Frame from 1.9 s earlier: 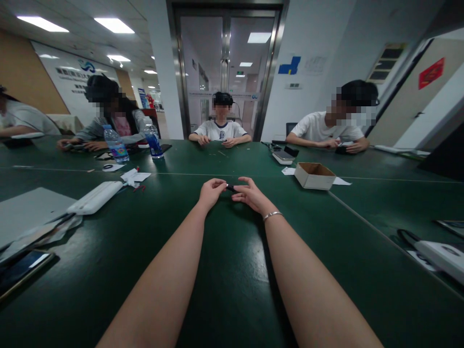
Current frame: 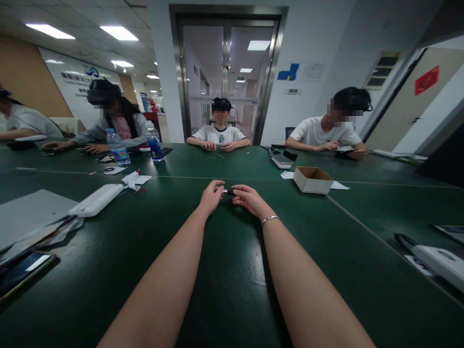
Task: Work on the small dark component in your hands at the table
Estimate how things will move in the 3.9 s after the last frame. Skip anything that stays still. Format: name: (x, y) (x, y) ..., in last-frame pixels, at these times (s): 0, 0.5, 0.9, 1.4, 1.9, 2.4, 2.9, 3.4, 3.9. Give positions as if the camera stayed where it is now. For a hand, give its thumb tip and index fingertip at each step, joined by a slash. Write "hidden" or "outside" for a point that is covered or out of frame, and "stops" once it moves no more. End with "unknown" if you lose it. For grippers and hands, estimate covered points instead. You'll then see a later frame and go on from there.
left hand: (223, 187)/(225, 184) (225, 187)/(226, 189) (226, 189)/(227, 187) (227, 189)/(227, 190) (228, 188)/(226, 192) (227, 186)/(226, 196) (224, 188)/(226, 186) stops

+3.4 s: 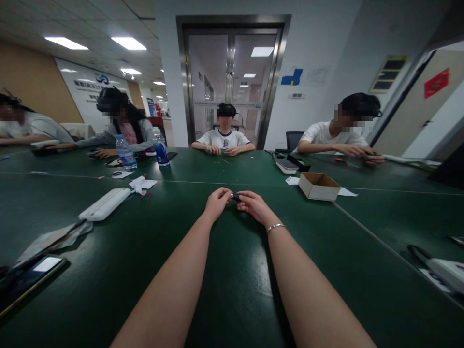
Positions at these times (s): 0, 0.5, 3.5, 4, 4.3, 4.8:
small dark component: (235, 197) (235, 197) hidden (162, 243) (203, 217) (235, 196)

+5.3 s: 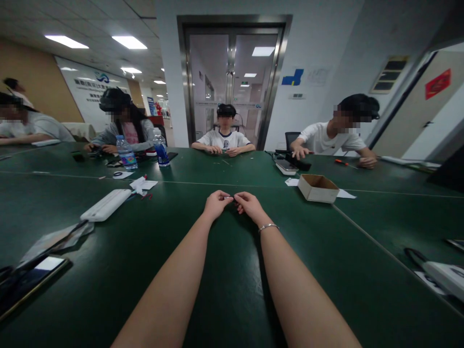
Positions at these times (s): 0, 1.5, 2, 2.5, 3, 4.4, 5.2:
left hand: (233, 200)/(230, 198) (226, 189)/(227, 197) (230, 193)/(230, 198) (230, 194)/(229, 196) (230, 194)/(229, 197) (229, 191)/(227, 188) (229, 193)/(229, 191)

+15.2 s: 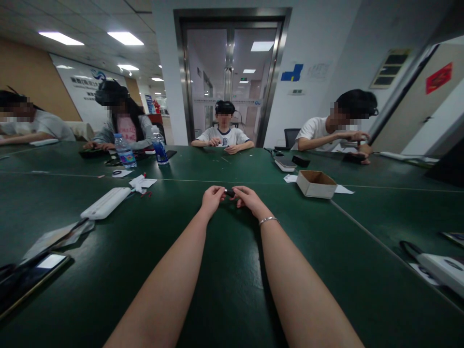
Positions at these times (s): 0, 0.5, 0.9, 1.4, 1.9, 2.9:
left hand: (225, 188)/(224, 190) (224, 188)/(224, 189) (225, 189)/(225, 187) (227, 188)/(227, 193) (228, 191)/(229, 190) (227, 188)/(227, 199)

